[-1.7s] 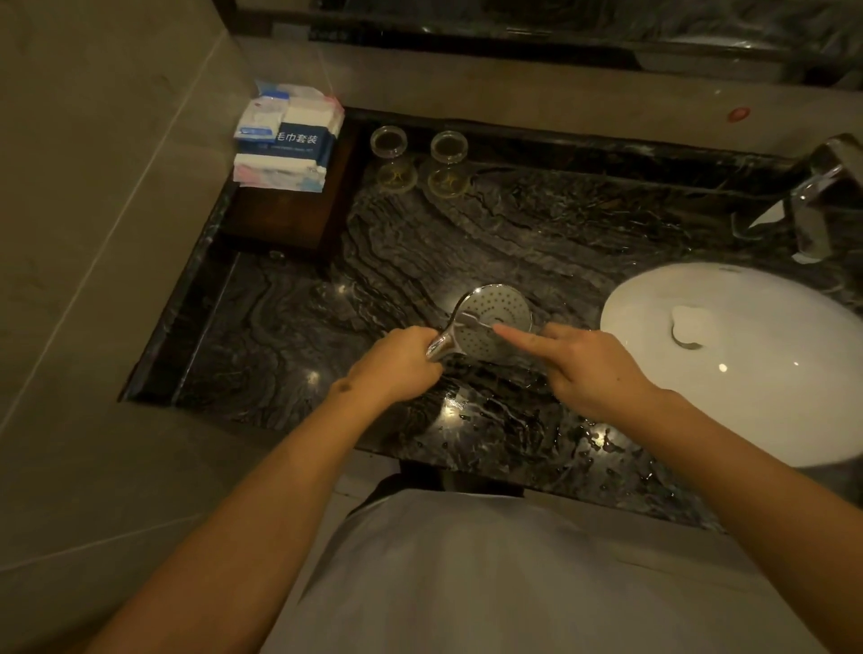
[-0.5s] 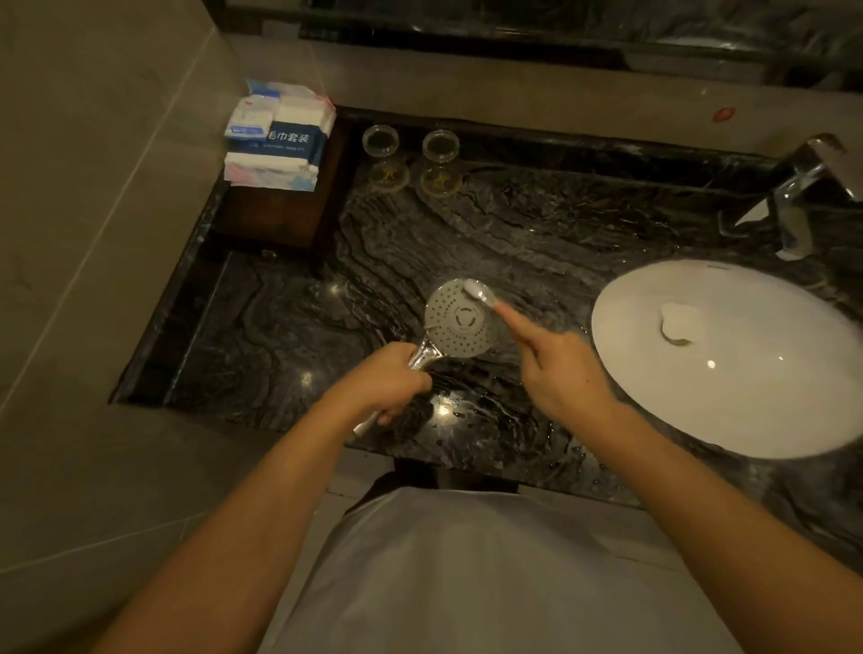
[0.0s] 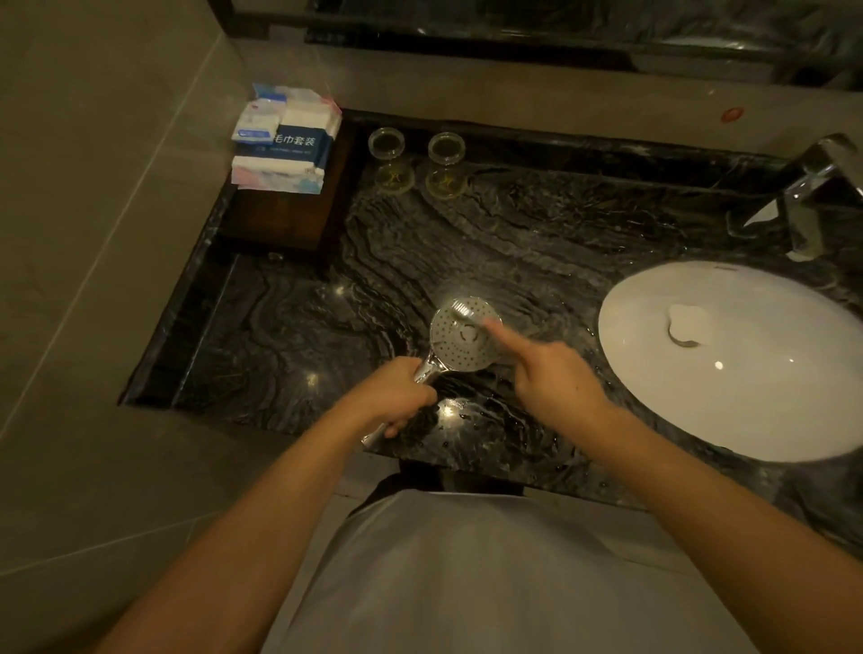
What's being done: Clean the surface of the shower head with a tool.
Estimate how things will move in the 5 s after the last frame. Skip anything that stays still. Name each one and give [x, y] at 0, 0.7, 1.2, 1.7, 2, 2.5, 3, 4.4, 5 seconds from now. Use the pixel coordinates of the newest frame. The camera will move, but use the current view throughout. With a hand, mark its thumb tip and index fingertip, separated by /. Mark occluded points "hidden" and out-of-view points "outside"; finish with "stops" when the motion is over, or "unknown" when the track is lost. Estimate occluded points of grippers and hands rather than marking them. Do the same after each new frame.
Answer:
chrome handheld shower head: [438, 363] [435, 370] [445, 367] [436, 354] [433, 353] [423, 343] [438, 337] [460, 318] [438, 314]
slim toothbrush: [496, 333] [495, 336] [465, 360] [491, 310] [479, 315] [471, 339] [469, 330] [513, 295] [493, 290]
left hand: [430, 395]/[429, 390] [426, 403]/[430, 398] [436, 405]/[443, 399] [433, 391]/[431, 384] [432, 388]/[431, 384] [408, 361]/[397, 361] [425, 362]/[422, 369] [458, 357]/[446, 352] [421, 353]/[419, 344]
right hand: [515, 358]/[481, 306] [506, 366]/[472, 313] [495, 372]/[460, 328] [504, 340]/[482, 281] [495, 351]/[473, 289] [499, 350]/[456, 326] [498, 336]/[455, 317] [533, 308]/[490, 284] [535, 295]/[477, 276]

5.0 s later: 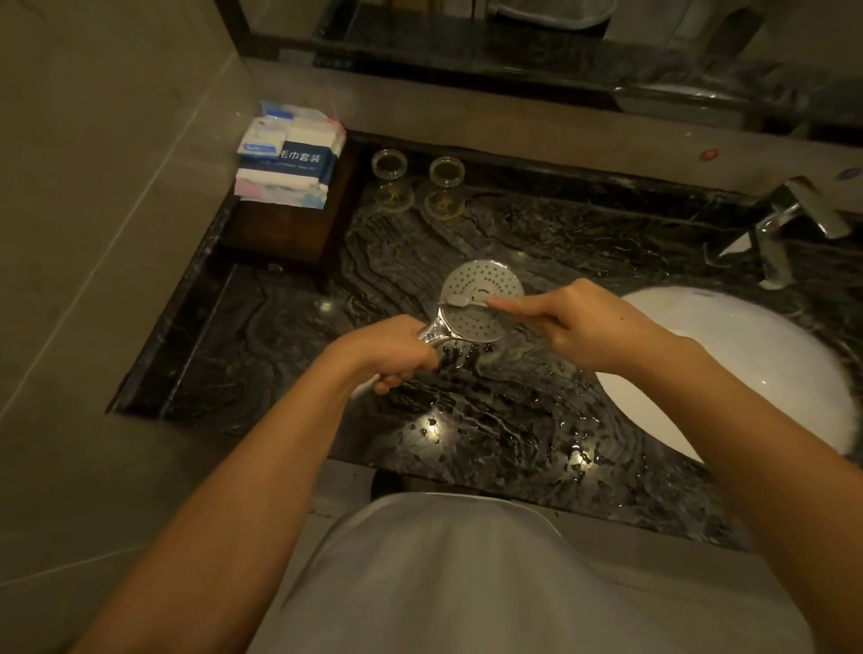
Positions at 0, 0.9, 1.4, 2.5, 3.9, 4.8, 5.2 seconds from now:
chrome handheld shower head: [444, 328] [445, 338] [438, 337] [424, 361] [440, 337] [430, 332] [432, 338]
slim toothbrush: [499, 305] [497, 312] [481, 319] [474, 343] [492, 318] [469, 344] [469, 344]
left hand: [425, 365]/[424, 356] [421, 376]/[422, 368] [416, 374]/[415, 370] [401, 396]/[401, 392] [461, 363]/[456, 369] [459, 353]/[455, 353] [461, 361]/[456, 360]
right hand: [538, 311]/[485, 292] [535, 315]/[475, 293] [514, 318]/[453, 304] [495, 352]/[457, 328] [509, 341]/[482, 297] [484, 373]/[457, 319] [484, 374]/[459, 319]

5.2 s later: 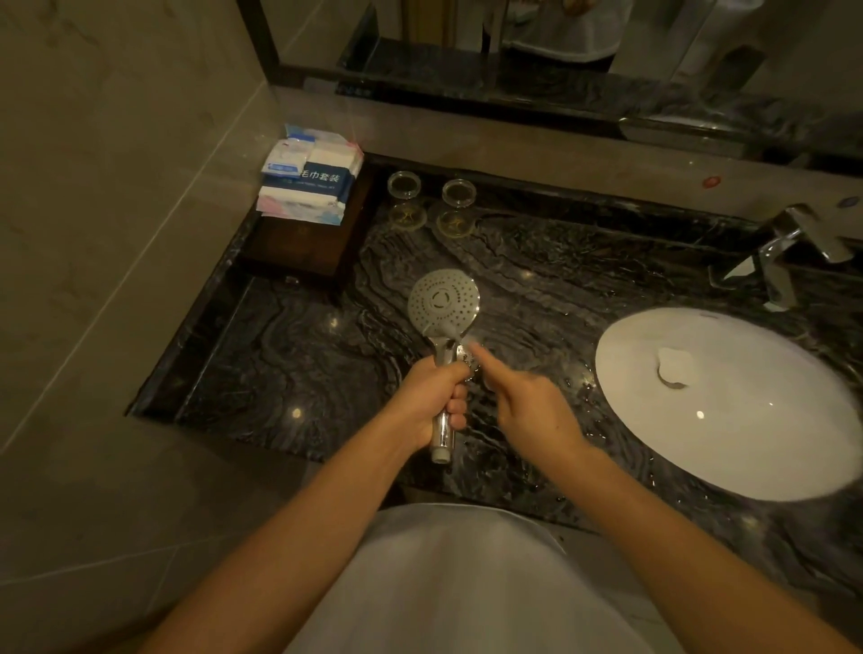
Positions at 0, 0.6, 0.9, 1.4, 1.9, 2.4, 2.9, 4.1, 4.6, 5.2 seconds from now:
slim toothbrush: [480, 355] [500, 338] [519, 317] [503, 339] [496, 349] [495, 338] [495, 328] [504, 312] [495, 317] [493, 341]
right hand: [494, 384]/[471, 330] [512, 374]/[488, 312] [529, 350]/[511, 292] [514, 375]/[495, 317] [505, 384]/[486, 325] [506, 373]/[485, 311] [505, 364]/[485, 303] [510, 345]/[491, 280] [497, 352]/[484, 288] [486, 367]/[483, 311]

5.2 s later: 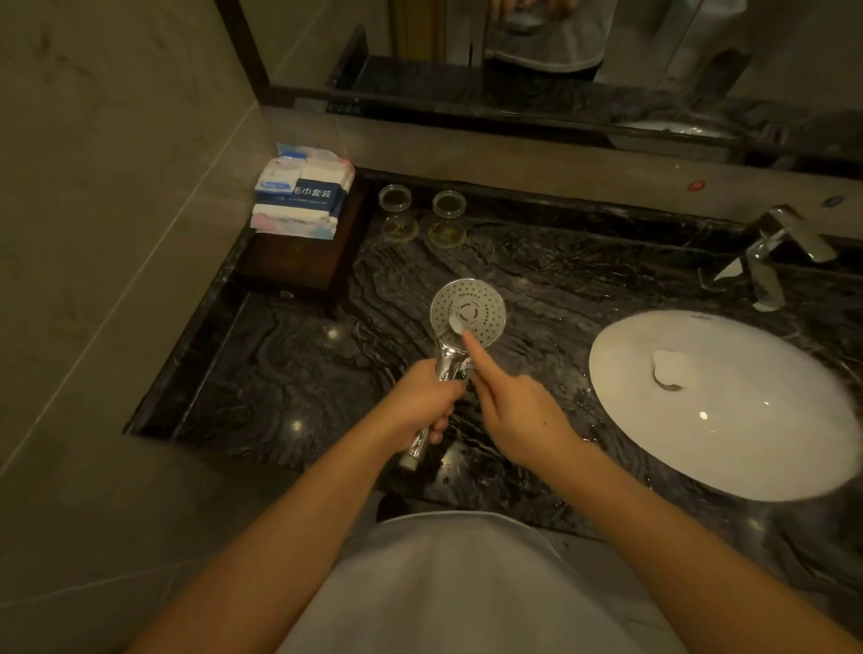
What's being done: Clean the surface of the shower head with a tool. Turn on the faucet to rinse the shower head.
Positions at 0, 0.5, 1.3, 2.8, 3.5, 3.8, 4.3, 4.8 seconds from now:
chrome handheld shower head: [449, 359] [448, 374] [448, 374] [386, 389] [431, 421] [574, 499] [769, 607] [760, 469]
slim toothbrush: [476, 352] [496, 335] [488, 331] [467, 378] [461, 384] stops
left hand: [461, 389]/[462, 387] [468, 398]/[462, 399] [450, 399]/[458, 396] [399, 416]/[392, 411] [433, 451]/[433, 443] [571, 536]/[571, 526] outside/[773, 645] [776, 507]/[775, 500]
right hand: [475, 377]/[470, 321] [495, 360]/[491, 301] [482, 351]/[482, 298] [464, 371]/[472, 374] [506, 410]/[525, 411] [659, 502]/[679, 495] outside outside

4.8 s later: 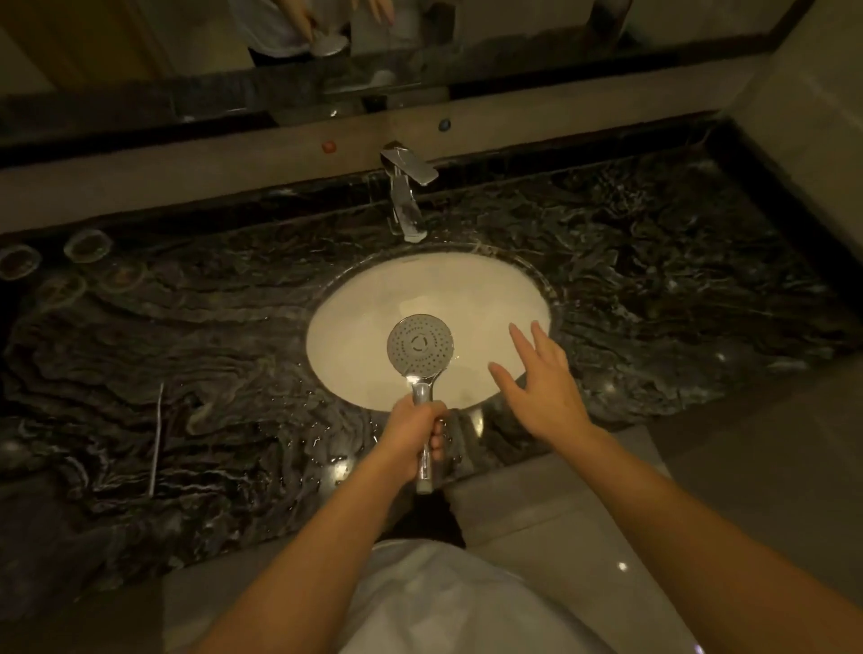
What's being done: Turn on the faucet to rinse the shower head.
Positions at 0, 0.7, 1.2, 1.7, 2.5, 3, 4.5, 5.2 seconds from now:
chrome handheld shower head: [422, 390] [437, 347] [463, 330] [436, 298] [428, 289] [421, 273] [435, 278] [432, 278]
chrome faucet lever: [410, 163] [410, 163] [391, 166] [389, 162] stops
left hand: [445, 416]/[437, 411] [457, 358]/[455, 358] [482, 336]/[479, 338] [457, 301]/[454, 302] [447, 296]/[444, 296] [435, 267]/[443, 275] [457, 270]/[448, 279] [443, 270]/[443, 272]
right hand: [495, 363]/[515, 325] [415, 220]/[408, 199] [397, 179]/[381, 161] [400, 172]/[384, 164] [401, 165]/[378, 164] [410, 172]/[378, 162] stops

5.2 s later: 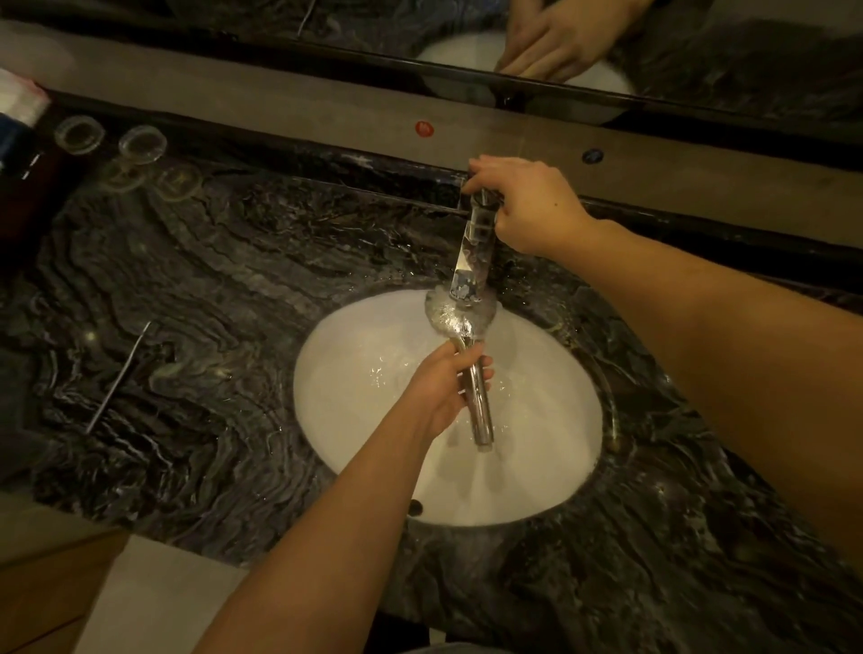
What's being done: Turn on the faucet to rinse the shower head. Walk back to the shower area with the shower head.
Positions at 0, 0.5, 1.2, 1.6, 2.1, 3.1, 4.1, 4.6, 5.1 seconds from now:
chrome handheld shower head: [467, 351] [447, 316] [400, 321] [460, 346] [465, 346] [455, 348] [402, 531] outside outside
chrome faucet lever: [485, 179] [486, 177] [487, 177] [489, 177] [489, 177] [484, 182] [515, 215] stops
left hand: [483, 349]/[485, 348] [476, 313]/[473, 306] [411, 317]/[420, 311] [469, 330]/[474, 352] [472, 337]/[480, 351] [468, 340]/[471, 353] [433, 531]/[423, 532] outside outside
right hand: [504, 214]/[464, 184] [505, 213]/[465, 185] [504, 211]/[466, 181] [497, 212]/[466, 182] [499, 210]/[465, 186] [514, 234]/[470, 182] [485, 527]/[488, 464] outside/[533, 597] outside

